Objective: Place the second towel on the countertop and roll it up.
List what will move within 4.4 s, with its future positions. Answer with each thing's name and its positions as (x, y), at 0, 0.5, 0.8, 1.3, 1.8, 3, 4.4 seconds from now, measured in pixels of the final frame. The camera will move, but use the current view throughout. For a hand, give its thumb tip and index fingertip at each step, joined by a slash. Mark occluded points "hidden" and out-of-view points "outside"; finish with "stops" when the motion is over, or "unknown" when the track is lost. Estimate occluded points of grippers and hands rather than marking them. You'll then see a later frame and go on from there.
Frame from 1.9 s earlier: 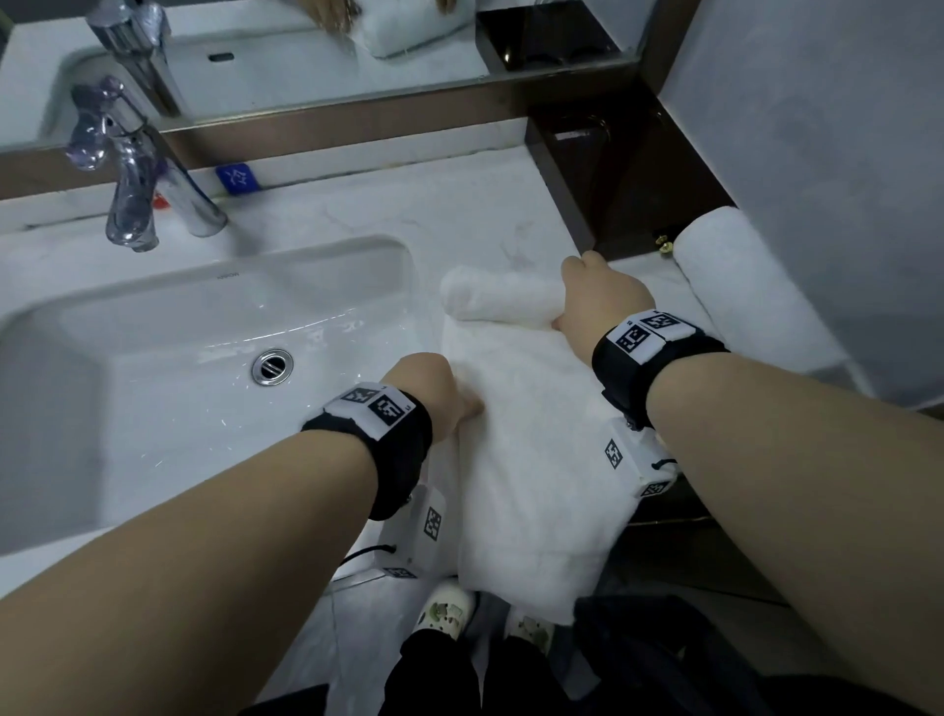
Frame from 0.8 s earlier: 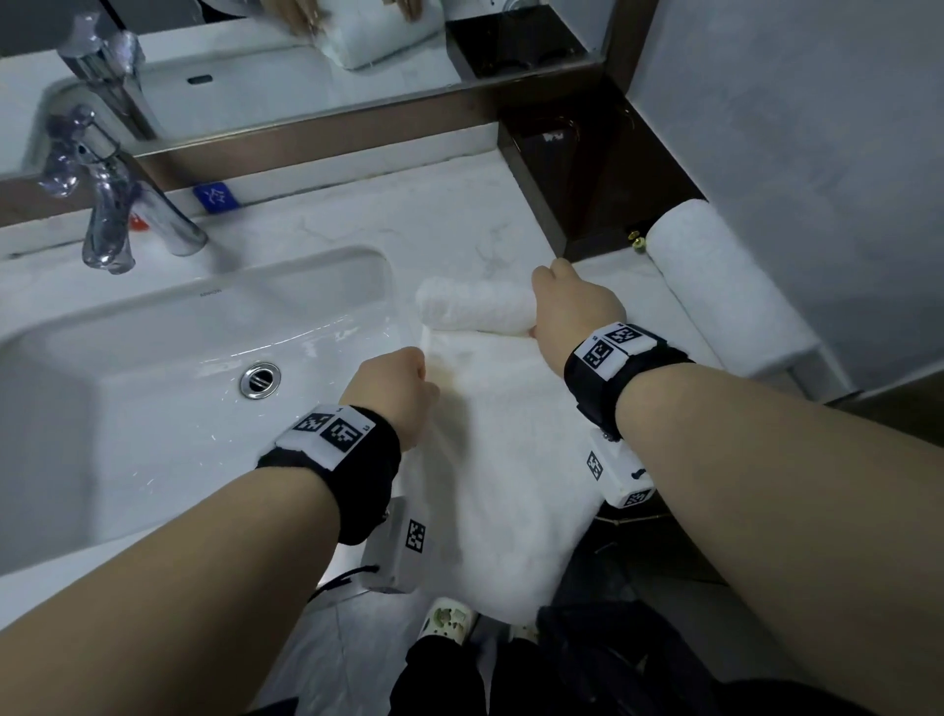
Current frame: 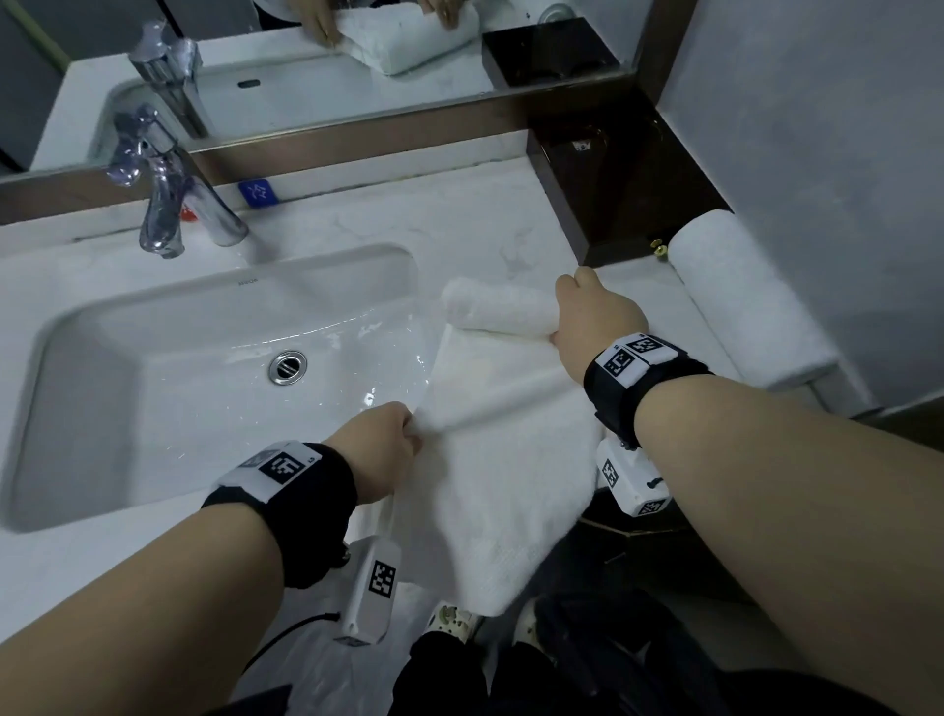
white towel: (504, 421) (490, 425) (494, 425) (500, 423) (498, 421) (505, 420) (483, 431)
left hand: (412, 436)/(411, 447) (391, 417)/(376, 415) (393, 427)/(400, 425) (413, 435)/(471, 383) (451, 360)/(465, 346) (482, 396)/(513, 365) (456, 371)/(454, 377)
right hand: (575, 331)/(570, 304) (574, 332)/(571, 305) (578, 336)/(571, 305) (576, 352)/(570, 323) (559, 327)/(573, 316) (555, 331)/(570, 308) (543, 367)/(558, 331)

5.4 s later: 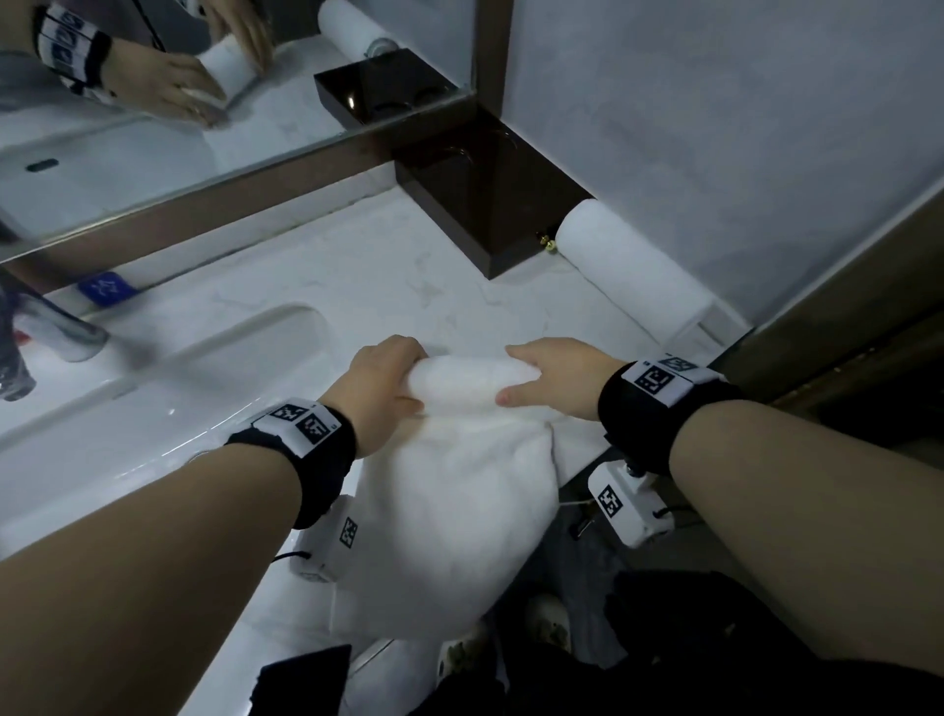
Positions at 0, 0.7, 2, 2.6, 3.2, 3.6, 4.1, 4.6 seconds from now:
white towel: (460, 465) (471, 442) (458, 463) (451, 437) (447, 450) (461, 429) (465, 414) (467, 423)
left hand: (420, 401)/(426, 371) (419, 387)/(414, 344) (401, 422)/(402, 383) (386, 418)/(383, 379) (407, 440)/(395, 391) (426, 437)/(419, 398) (436, 415)/(438, 370) (422, 431)/(441, 389)
right hand: (496, 392)/(508, 344) (511, 383)/(512, 344) (499, 436)/(499, 387) (478, 404)/(476, 343) (472, 456)/(478, 397) (487, 439)/(497, 386) (484, 434)/(473, 377) (487, 443)/(472, 376)

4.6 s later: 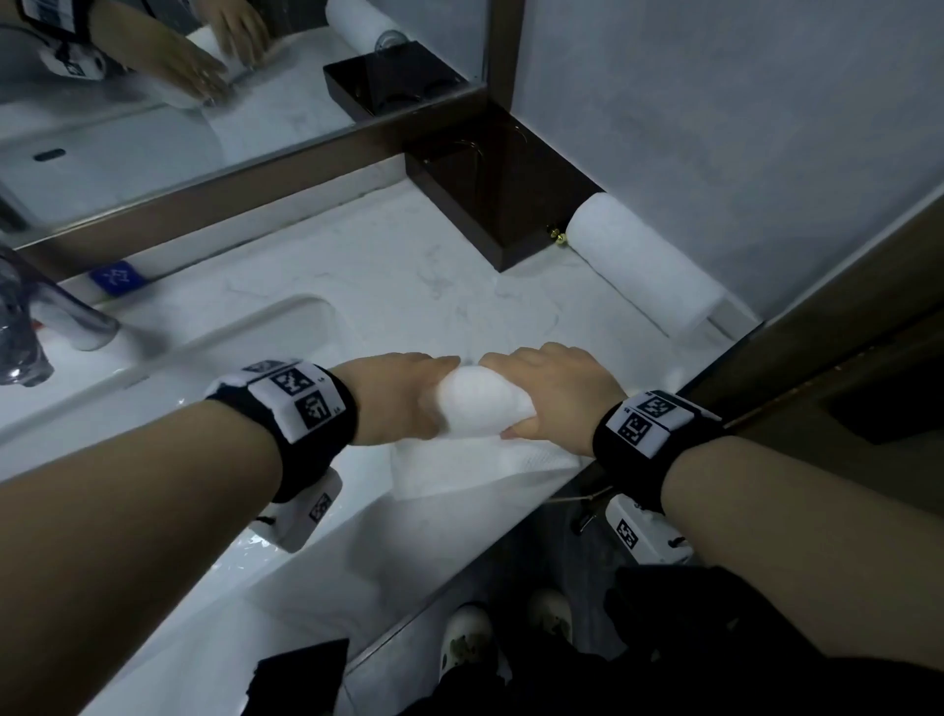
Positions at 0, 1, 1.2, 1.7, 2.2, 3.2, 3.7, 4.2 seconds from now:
white towel: (481, 413) (479, 384) (476, 385) (480, 404) (471, 419) (539, 383) (579, 339) (579, 278)
left hand: (437, 421)/(455, 380) (389, 412)/(378, 406) (391, 408)/(378, 390) (438, 404)/(444, 368) (435, 448)/(441, 400) (498, 373)/(534, 337) (539, 342)/(564, 275) (517, 359)/(497, 292)
right hand: (500, 434)/(486, 367) (501, 407)/(510, 341) (502, 418)/(510, 347) (525, 445)/(505, 371) (475, 445)/(491, 390) (539, 415)/(575, 368) (585, 393)/(622, 349) (596, 326)/(623, 290)

